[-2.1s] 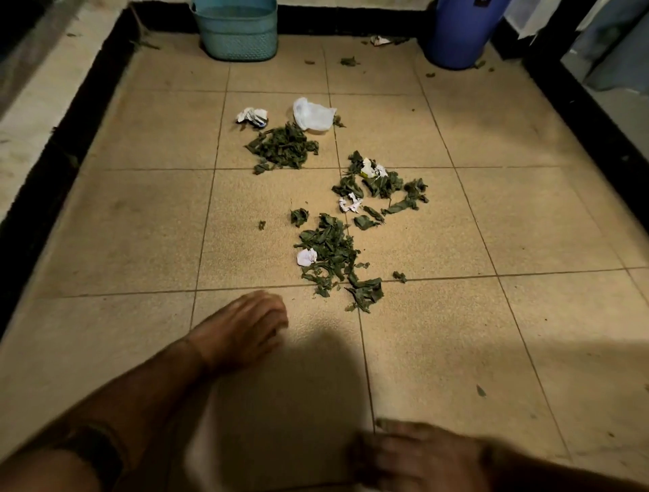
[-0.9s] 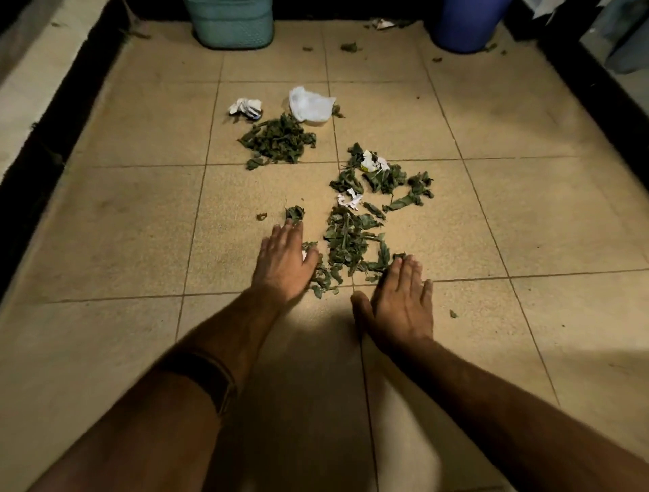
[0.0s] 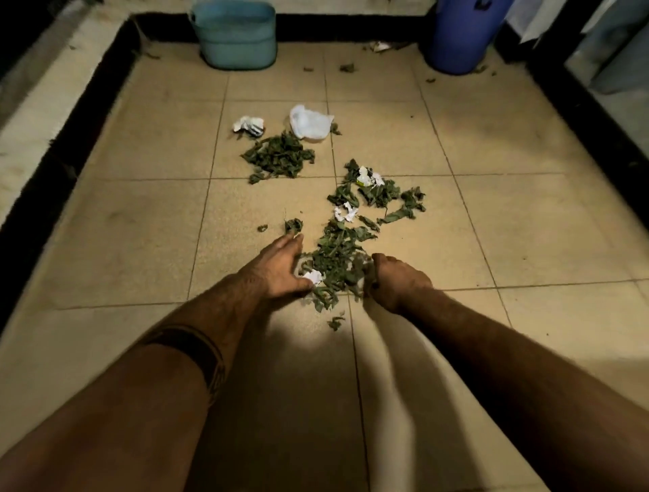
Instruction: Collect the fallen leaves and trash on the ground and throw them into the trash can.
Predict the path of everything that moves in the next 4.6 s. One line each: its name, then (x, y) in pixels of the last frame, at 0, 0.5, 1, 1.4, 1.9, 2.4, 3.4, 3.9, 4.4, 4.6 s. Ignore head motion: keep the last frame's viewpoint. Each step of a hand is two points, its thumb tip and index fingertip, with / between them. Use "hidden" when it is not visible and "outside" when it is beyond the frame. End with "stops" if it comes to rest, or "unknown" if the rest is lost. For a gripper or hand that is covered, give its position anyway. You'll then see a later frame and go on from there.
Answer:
bunch of green leaves: (338, 262) (338, 257) (330, 256) (320, 258) (350, 268) (312, 270) (277, 254) (313, 254) (309, 263) (307, 265)
bunch of green leaves with yellow-white wrapper: (375, 191) (375, 191) (375, 191) (363, 191) (346, 211) (344, 223) (359, 237) (357, 231) (361, 228) (362, 228)
left hand: (313, 281)/(299, 229) (330, 276)/(304, 210) (338, 269)/(342, 245) (344, 240)/(301, 209) (358, 312)/(361, 269) (332, 280)/(321, 246) (309, 305)/(314, 286) (335, 273)/(287, 222) (320, 285)/(281, 236) (316, 294)/(270, 228)
right hand: (371, 285)/(375, 260) (401, 246)/(400, 217) (391, 251)/(394, 235) (362, 204)/(384, 166) (358, 198)/(369, 171) (338, 205)/(339, 177) (342, 206)/(342, 195) (378, 210)/(389, 207) (374, 243)/(400, 216) (381, 247)/(403, 215)

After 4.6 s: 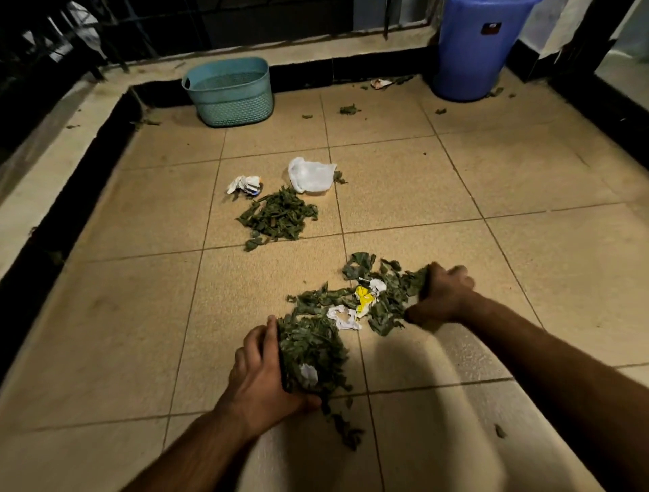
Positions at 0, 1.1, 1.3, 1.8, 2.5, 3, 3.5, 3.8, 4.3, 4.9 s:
bunch of green leaves: (312, 353) (324, 388) (322, 384) (311, 384) (295, 380) (313, 386) (310, 362) (332, 399) (314, 369) (295, 279)
bunch of green leaves with yellow-white wrapper: (379, 292) (399, 355) (394, 359) (405, 375) (413, 367) (396, 374) (393, 370) (394, 385) (405, 367) (437, 265)
small white paper ball: (308, 374) (287, 434) (305, 436) (357, 442) stops
ragged white paper scrap: (344, 318) (344, 318) (344, 318) (344, 318) (344, 318) (344, 318) (361, 384) (352, 432) (298, 341) (298, 341)
left hand: (325, 397)/(265, 309) (354, 409)/(309, 312) (356, 411)/(303, 309) (316, 336)/(296, 313) outside/(218, 408) (343, 466)/(280, 343) (344, 410)/(334, 347) (327, 401)/(333, 389) (298, 365)/(311, 353) (282, 273)/(298, 255)
right hand: (404, 319)/(428, 273) (378, 347)/(393, 294) (367, 339)/(384, 295) (396, 336)/(387, 320) (432, 441)/(448, 349) (402, 425)/(401, 304) (405, 393)/(377, 351) (407, 400)/(391, 373) (425, 363)/(406, 345) (455, 258)/(444, 245)

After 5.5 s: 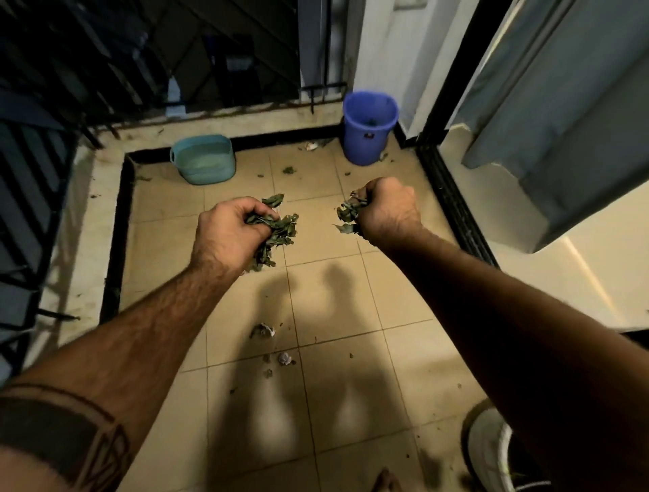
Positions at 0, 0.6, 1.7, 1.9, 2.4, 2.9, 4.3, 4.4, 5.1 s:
bunch of green leaves: (272, 231) outside outside outside outside outside (359, 139) stops
bunch of green leaves with yellow-white wrapper: (352, 212) outside outside outside outside outside (372, 135) stops
right hand: (363, 207)/(358, 199) outside outside outside outside outside (381, 108)/(378, 100) (380, 105)/(379, 97) outside

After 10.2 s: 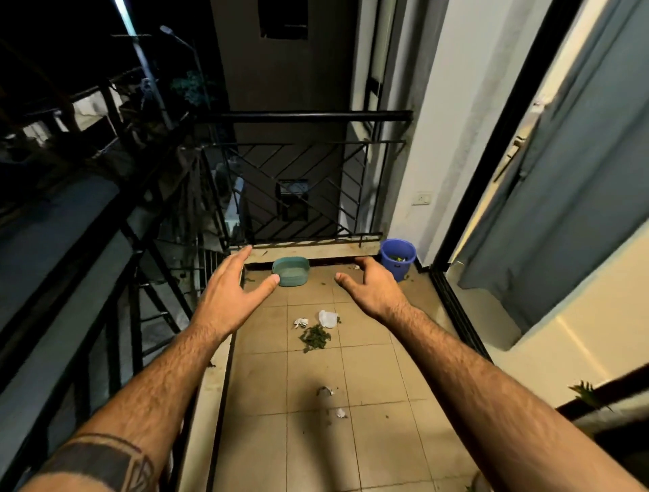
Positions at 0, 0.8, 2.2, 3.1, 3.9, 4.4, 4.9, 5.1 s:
small white paper ball: (341, 413) (341, 413) (341, 413) (319, 377) stops
ragged white paper scrap: (327, 391) (327, 391) (327, 391) (327, 391) (327, 391) (327, 391) (327, 391) (316, 370)
left hand: (273, 276)/(245, 244) (335, 275)/(298, 241) (340, 337)/(324, 316) (332, 396)/(334, 381) (331, 379)/(323, 362) (308, 412)/(305, 399) (309, 380)/(306, 375) (316, 376)/(310, 369)
right hand: (336, 272)/(357, 257) (391, 269)/(410, 248) (357, 320)/(362, 306) (347, 378)/(344, 367) (341, 378)/(340, 368) (336, 407)/(332, 404) (329, 404)/(321, 394) (347, 411)/(345, 406)

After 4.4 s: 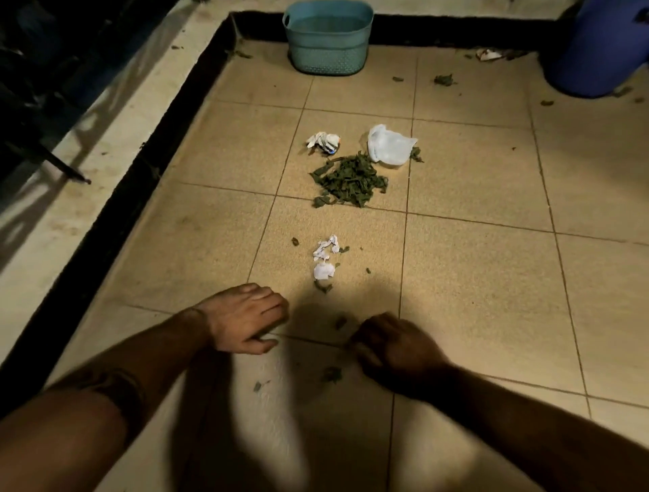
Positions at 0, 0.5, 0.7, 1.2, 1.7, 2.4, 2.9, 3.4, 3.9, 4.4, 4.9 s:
pile of green leaves: (349, 180) (349, 180) (349, 180) (349, 180) (349, 180) (349, 180) (349, 180) (354, 178) (346, 191) (349, 195) (344, 211)
small white paper ball: (323, 271) (323, 271) (327, 268) (321, 195) (321, 195) (321, 195) (321, 195) (321, 195) (321, 195) (321, 195) hidden
ragged white paper scrap: (327, 248) (327, 248) (325, 245) (341, 201) stops
crumpled printed wrapper: (323, 143) (323, 143) (323, 143) (323, 143) (323, 143) (323, 143) (323, 143) (325, 143) (343, 172) (338, 183) (333, 196)
white plastic bag: (390, 146) (390, 146) (390, 146) (390, 146) (390, 146) (390, 146) (390, 146) (387, 144) (403, 187) (388, 212) (384, 236)
left hand: (277, 342)/(282, 309) (303, 265)/(301, 254) (323, 260)/(313, 240) (309, 222)/(311, 205) (302, 214)/(296, 167) (339, 224)/(320, 179) (361, 178)/(327, 141) (355, 177)/(330, 142) (368, 149)/(345, 115) (374, 158)/(354, 150) (348, 203)/(341, 169)
right hand: (356, 359)/(348, 343) (341, 337)/(328, 308) (388, 373)/(384, 355) (359, 270)/(364, 256) (357, 211)/(367, 187) (395, 193)/(402, 165) (391, 188)/(402, 160) (370, 179)/(379, 156) (395, 162)/(409, 134) (386, 184)/(382, 175) (337, 209)/(342, 172)

